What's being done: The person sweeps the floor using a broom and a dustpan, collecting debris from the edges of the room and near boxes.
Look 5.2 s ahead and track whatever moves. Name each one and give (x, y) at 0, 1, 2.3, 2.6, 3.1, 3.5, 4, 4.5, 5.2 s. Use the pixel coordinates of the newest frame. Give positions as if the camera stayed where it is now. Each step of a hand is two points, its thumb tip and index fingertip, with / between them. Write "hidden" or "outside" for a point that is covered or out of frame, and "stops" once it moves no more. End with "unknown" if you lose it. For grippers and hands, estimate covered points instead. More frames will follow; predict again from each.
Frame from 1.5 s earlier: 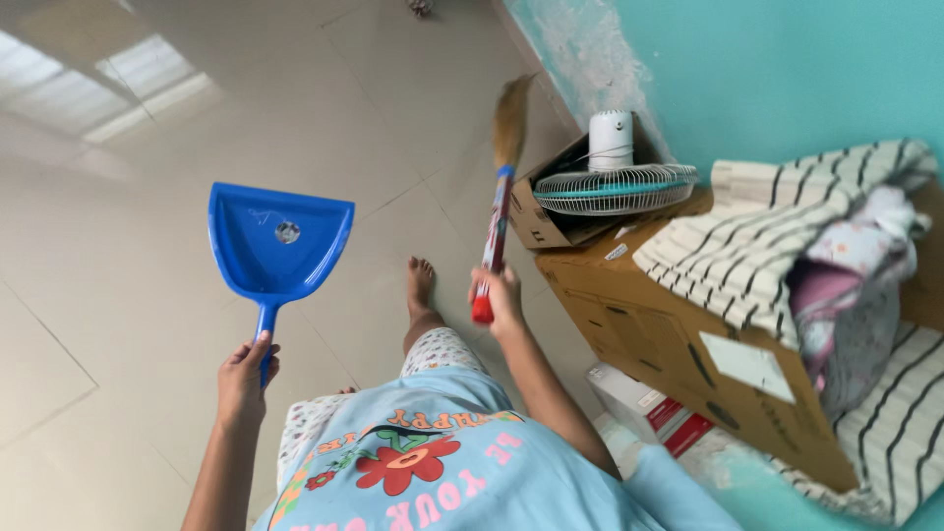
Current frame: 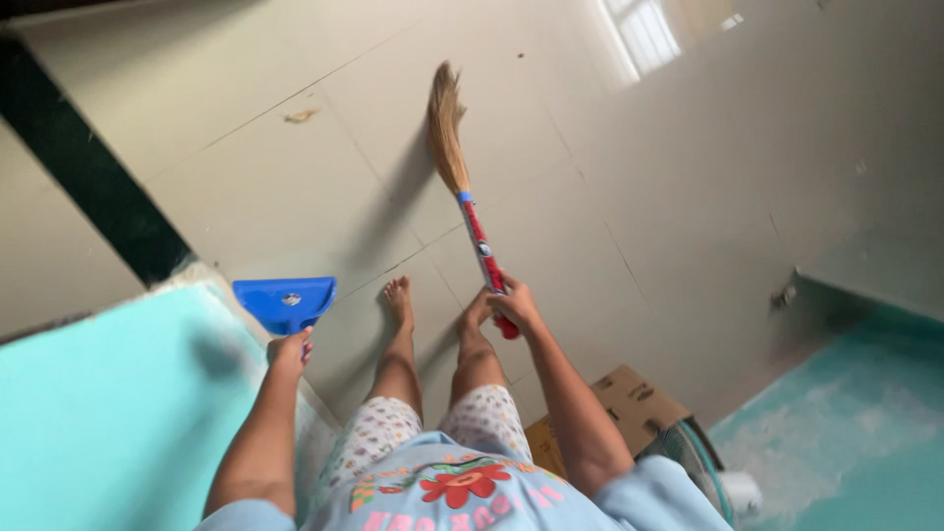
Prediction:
blue plastic dustpan: (286, 302) (324, 231) stops
grass broom with red handle: (465, 198) (507, 275) (713, 390) (670, 315) (821, 340) (818, 434) (896, 316) outside (900, 324)
left hand: (316, 322)/(308, 331) (332, 306)/(314, 295) (482, 352)/(477, 339) (531, 325)/(524, 313) (641, 301)/(620, 295) (704, 276)/(683, 268) (753, 229)/(731, 224) (829, 291)/(809, 284) (815, 312)/(795, 314)
right hand: (491, 298)/(502, 267) (459, 350)/(474, 336) (675, 379)/(662, 387) (613, 376)/(615, 370) (729, 422)/(747, 414) (792, 406)/(790, 409) (872, 429)/(871, 405) outside (855, 381)/(855, 371)

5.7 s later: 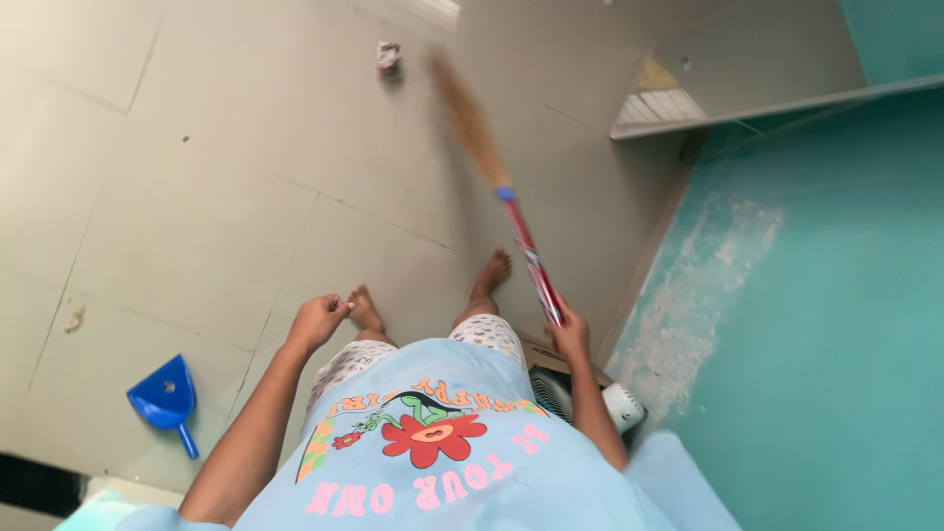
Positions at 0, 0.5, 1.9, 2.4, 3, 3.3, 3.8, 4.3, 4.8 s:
grass broom with red handle: (504, 193) (468, 265) (359, 282) (469, 232) (448, 160) (315, 201) (524, 83) (396, 62) outside
crumpled paper ball: (388, 59) (388, 59) (388, 59) (388, 59) (388, 59) (388, 59) (388, 59) outside outside
left hand: (348, 306)/(339, 319) (201, 409)/(198, 426) (219, 372)/(220, 373) (230, 332)/(225, 353) (251, 318)/(236, 341) (278, 284)/(264, 308) (275, 200)/(257, 219) (230, 157)/(210, 178) (250, 107)/(242, 123)
right hand: (544, 325)/(556, 281) (440, 327)/(449, 322) (401, 387)/(405, 344) (458, 362)/(497, 338) (445, 259)/(462, 234) (400, 250)/(386, 224) (493, 228)/(528, 198) (416, 164)/(424, 137) (466, 156)/(491, 117)

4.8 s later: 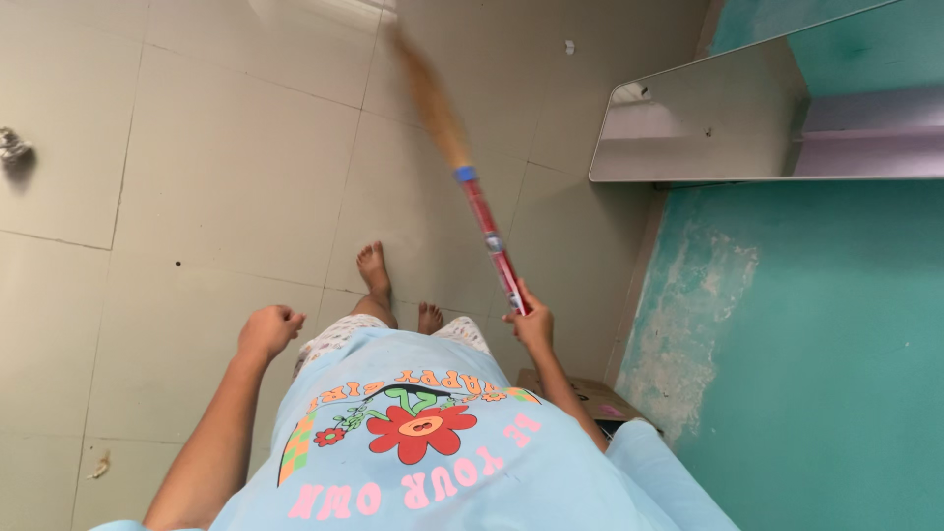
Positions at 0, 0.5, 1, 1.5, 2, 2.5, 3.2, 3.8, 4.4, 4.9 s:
grass broom with red handle: (466, 174) (498, 135) (367, 89) (621, 62) (426, 55) outside outside outside outside outside
left hand: (301, 316)/(294, 330) (289, 345)/(282, 361) (293, 269)/(279, 287) (443, 108)/(431, 129) (358, 177)/(350, 181) (405, 59)/(398, 65) (354, 75)/(345, 85) outside/(387, 6) outside outside
right hand: (506, 320)/(521, 279) (483, 220)/(490, 205) (453, 211)/(455, 172) (579, 129)/(588, 125) (480, 140)/(475, 112) (592, 73)/(603, 76) (481, 25)/(481, 5) outside/(633, 1) outside outside

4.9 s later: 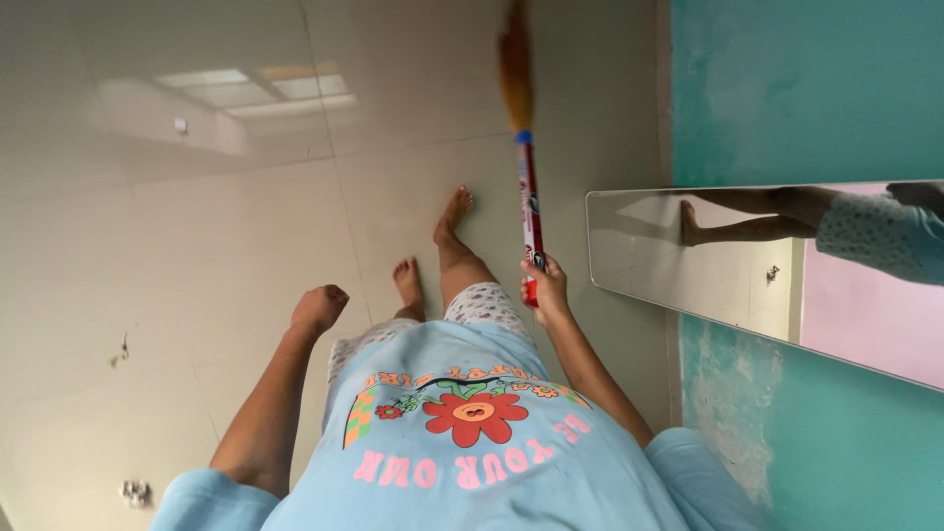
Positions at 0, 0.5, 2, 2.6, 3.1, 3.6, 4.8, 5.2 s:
grass broom with red handle: (524, 137) (606, 114) (790, 110) (752, 107) (734, 108) (700, 59) (749, 154) (745, 116)
left hand: (343, 299)/(341, 299) (370, 197)/(365, 199) outside outside outside outside unknown
right hand: (523, 263)/(532, 258) (573, 164)/(573, 173) (738, 54)/(730, 63) (720, 55)/(709, 65) (694, 40)/(689, 43) (644, 28)/(637, 24) (747, 93)/(739, 89) (753, 47)/(744, 43)

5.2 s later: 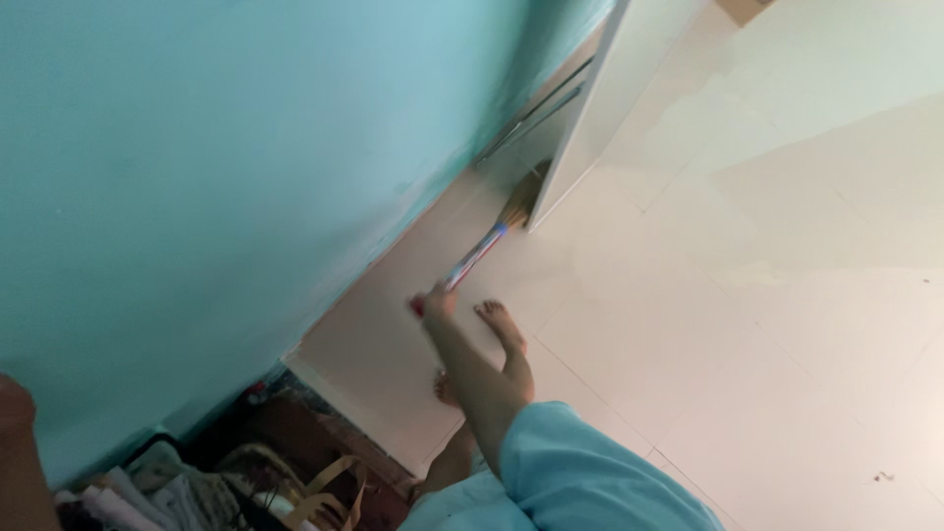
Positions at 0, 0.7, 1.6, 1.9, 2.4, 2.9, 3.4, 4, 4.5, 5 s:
grass broom with red handle: (500, 229) (528, 357) (519, 236) (531, 349) (509, 308) (524, 334) (565, 361) outside (787, 393) (716, 363)
right hand: (440, 273)/(438, 281) (581, 503)/(569, 477) (498, 309)/(511, 296) (664, 434)/(641, 384) (599, 366)/(581, 332) (635, 334)/(608, 320) (647, 346)/(616, 338) (868, 438)/(850, 463) (881, 315)/(830, 314) (791, 332)/(763, 324)

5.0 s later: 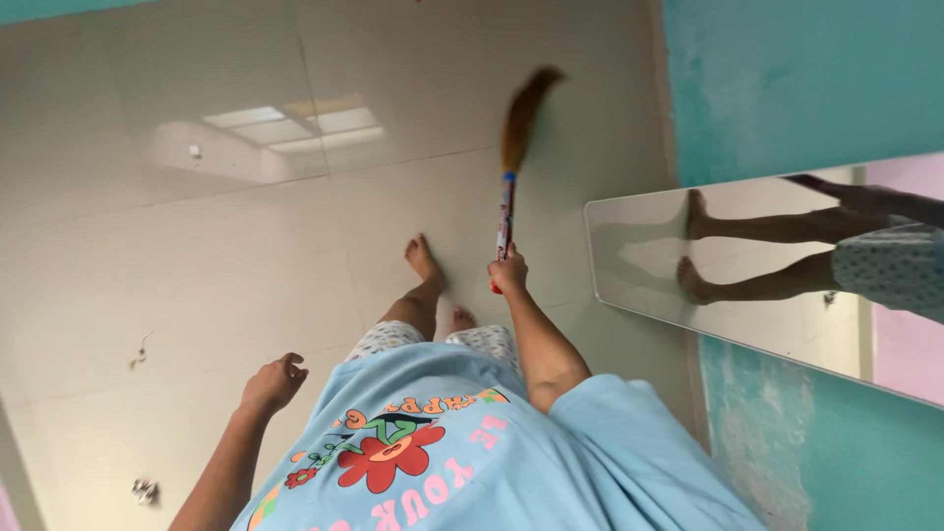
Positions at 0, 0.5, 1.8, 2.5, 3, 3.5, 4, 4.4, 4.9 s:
grass broom with red handle: (509, 177) (323, 156) outside outside outside (365, 43) (223, 39) outside (359, 10)
left hand: (305, 371)/(299, 361) (312, 296)/(310, 290) (428, 107)/(420, 108) (371, 174)/(365, 177) (337, 233)/(329, 234) (318, 257)/(315, 259) (358, 306)/(356, 311) (383, 261)/(378, 265) (373, 264)/(367, 271)
right hand: (485, 259)/(500, 247) (439, 232)/(421, 193) (686, 21)/outside (514, 65)/(507, 44) (542, 65)/(533, 23) (422, 110)/(419, 97) (295, 77)/(284, 70) (409, 37)/(388, 10) (402, 69)/(408, 59)

